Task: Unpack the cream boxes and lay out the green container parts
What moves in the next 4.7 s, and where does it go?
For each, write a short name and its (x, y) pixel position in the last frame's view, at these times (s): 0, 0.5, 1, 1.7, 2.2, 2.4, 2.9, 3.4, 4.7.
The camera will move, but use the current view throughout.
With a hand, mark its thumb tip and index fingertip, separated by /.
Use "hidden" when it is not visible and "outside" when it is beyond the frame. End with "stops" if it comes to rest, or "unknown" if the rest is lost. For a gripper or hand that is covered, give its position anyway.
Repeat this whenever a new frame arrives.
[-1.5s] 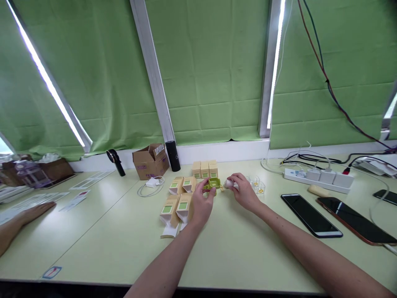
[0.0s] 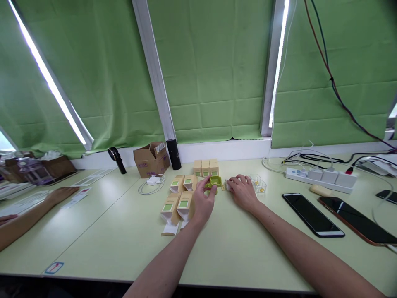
green square lid: (215, 180) (215, 181) (221, 185) (226, 184) (227, 187) stops
left hand: (215, 184)/(211, 176) (215, 185)/(211, 177) (222, 191)/(217, 180) (226, 187)/(224, 187) (222, 186)/(229, 197) (222, 185)/(226, 187) (222, 190)/(224, 184) stops
right hand: (234, 188)/(227, 185) (240, 183)/(236, 176) (228, 192)/(228, 180) (227, 195)/(229, 182) (228, 194)/(229, 183) (228, 193)/(230, 182) (228, 193)/(228, 183) (228, 194)/(227, 183) (228, 191)/(224, 181)

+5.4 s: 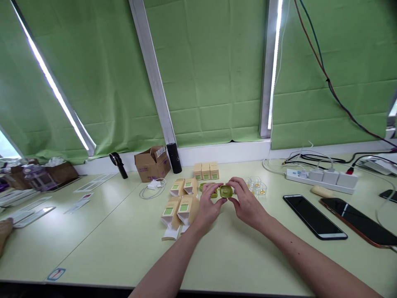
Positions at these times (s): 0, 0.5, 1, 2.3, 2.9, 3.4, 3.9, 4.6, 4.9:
green square lid: (226, 191) (226, 194) (227, 196) (226, 192) (214, 185) (208, 181) stops
left hand: (225, 199)/(224, 185) (225, 199)/(225, 187) (226, 201)/(227, 188) (224, 199)/(225, 187) (214, 190)/(210, 179) (209, 186)/(203, 178) (209, 186)/(204, 179) (209, 182)/(211, 188) (206, 183)/(210, 187)
right hand: (234, 197)/(225, 186) (234, 192)/(228, 194) (234, 193)/(230, 196) (232, 193)/(231, 198) (234, 189)/(232, 192) (224, 190)/(222, 193) (222, 192)/(221, 194) (225, 212)/(227, 212) (226, 212)/(227, 212)

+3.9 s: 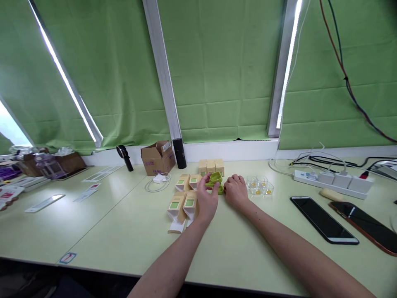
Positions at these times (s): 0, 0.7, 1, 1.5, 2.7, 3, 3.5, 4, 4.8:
green square lid: (215, 178) (219, 179) (217, 179) (217, 173) (211, 188) stops
left hand: (217, 182)/(211, 175) (217, 179)/(218, 185) (213, 180)/(217, 183) (215, 177)/(212, 181) (212, 192)/(206, 194) (211, 192)/(207, 194) (208, 193)/(208, 194) (206, 191)/(209, 193) (207, 177)/(210, 175)
right hand: (228, 189)/(226, 191) (231, 209)/(233, 209) (232, 209)/(233, 209) (233, 208)/(234, 210) (233, 208)/(233, 210) (233, 208)/(233, 210) (229, 206)/(224, 197) (229, 205)/(224, 195) (231, 207)/(229, 208)

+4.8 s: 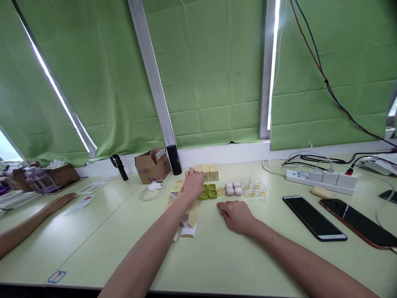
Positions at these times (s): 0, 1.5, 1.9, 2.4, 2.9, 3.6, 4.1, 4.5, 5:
cream box with green label: (214, 173) (217, 174) (218, 171) (224, 185) (227, 205) stops
left hand: (201, 183)/(204, 180) (218, 177)/(218, 168) (217, 172)/(218, 164) (221, 185)/(223, 177) (222, 208)/(222, 191) (216, 208)/(220, 191) (216, 205)/(219, 193) (217, 208)/(219, 193) (228, 211)/(222, 196)
right hand: (224, 212)/(223, 213) (226, 212)/(224, 208) (226, 210)/(225, 209) (239, 191)/(242, 189) (240, 211)/(239, 203) (238, 210)/(237, 201) (238, 205)/(238, 200) (240, 201)/(239, 197) (240, 200)/(239, 194)

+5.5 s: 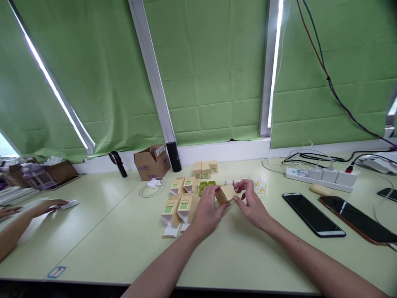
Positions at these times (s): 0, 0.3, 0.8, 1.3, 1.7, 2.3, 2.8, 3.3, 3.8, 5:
left hand: (227, 203)/(221, 189) (224, 202)/(225, 190) (220, 201)/(228, 198) (222, 200)/(228, 195) (225, 203)/(228, 193) (225, 205)/(222, 189) (224, 204)/(226, 193) (224, 206)/(223, 186) (224, 206)/(222, 186) (224, 210)/(229, 190)
right hand: (236, 196)/(239, 188) (235, 198)/(237, 188) (234, 204)/(235, 194) (233, 205)/(233, 196) (234, 202)/(233, 192) (242, 193)/(241, 186) (236, 200)/(225, 195) (245, 192)/(236, 184) (241, 196)/(231, 189) (234, 198)/(234, 203)

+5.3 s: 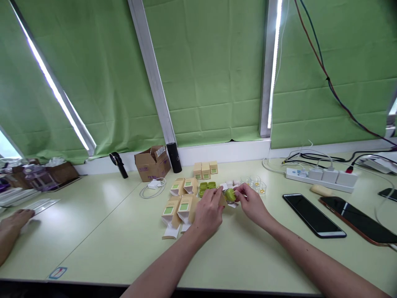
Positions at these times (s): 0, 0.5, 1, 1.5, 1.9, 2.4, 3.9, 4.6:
cream box with green label: (223, 199) (223, 200) (225, 195) (221, 194) (218, 188) (214, 186) stops
green lid with gold ring: (230, 195) (233, 195) (234, 214) (244, 199) (243, 216) (240, 196) (240, 199) (239, 202)
clear container base: (226, 196) (228, 197) (234, 222) (244, 206) (237, 208) stops
left hand: (220, 206)/(224, 187) (220, 205)/(223, 186) (223, 206)/(230, 190) (216, 201)/(220, 183) (215, 197)/(213, 178) (213, 190)/(205, 177) (212, 190)/(209, 180) (210, 188)/(210, 181)
right hand: (235, 191)/(236, 195) (235, 187)/(238, 192) (228, 205)/(235, 206) (240, 191)/(244, 195) (243, 209)/(242, 210) (238, 188)/(237, 192) (239, 207)/(235, 198) (239, 210)/(234, 197)

